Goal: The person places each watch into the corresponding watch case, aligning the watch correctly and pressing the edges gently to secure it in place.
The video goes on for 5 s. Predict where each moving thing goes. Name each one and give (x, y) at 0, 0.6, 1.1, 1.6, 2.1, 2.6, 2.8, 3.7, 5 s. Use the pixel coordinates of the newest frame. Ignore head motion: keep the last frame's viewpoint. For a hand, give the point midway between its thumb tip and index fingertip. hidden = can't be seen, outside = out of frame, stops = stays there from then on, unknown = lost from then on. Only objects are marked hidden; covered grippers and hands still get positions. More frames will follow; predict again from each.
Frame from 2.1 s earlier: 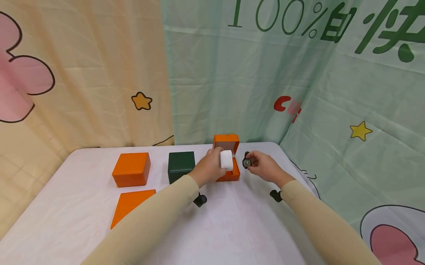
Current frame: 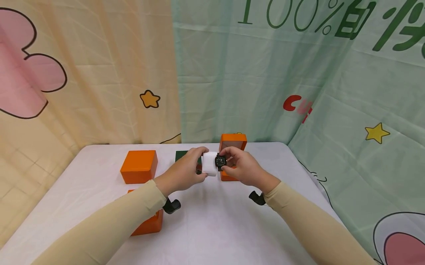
right hand: (220, 164) (219, 164) (219, 165) (218, 162) (217, 162) (217, 162) (216, 162) (215, 161) (213, 159)

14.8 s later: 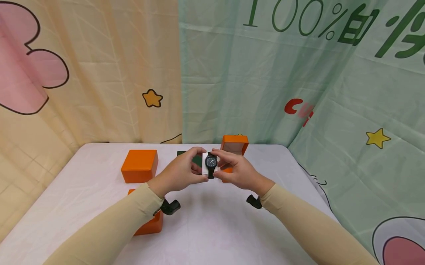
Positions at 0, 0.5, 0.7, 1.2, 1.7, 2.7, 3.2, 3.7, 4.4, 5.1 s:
black wristwatch: (211, 162) (216, 162) (218, 161) (223, 162) (228, 162) (235, 163) stops
white watch cushion: (210, 165) (214, 165) (217, 164) (222, 165) (227, 165) (234, 165) stops
left hand: (206, 166) (210, 166) (213, 166) (218, 166) (222, 166) (230, 165) stops
right hand: (211, 164) (217, 164) (220, 165) (224, 165) (229, 165) (236, 165) stops

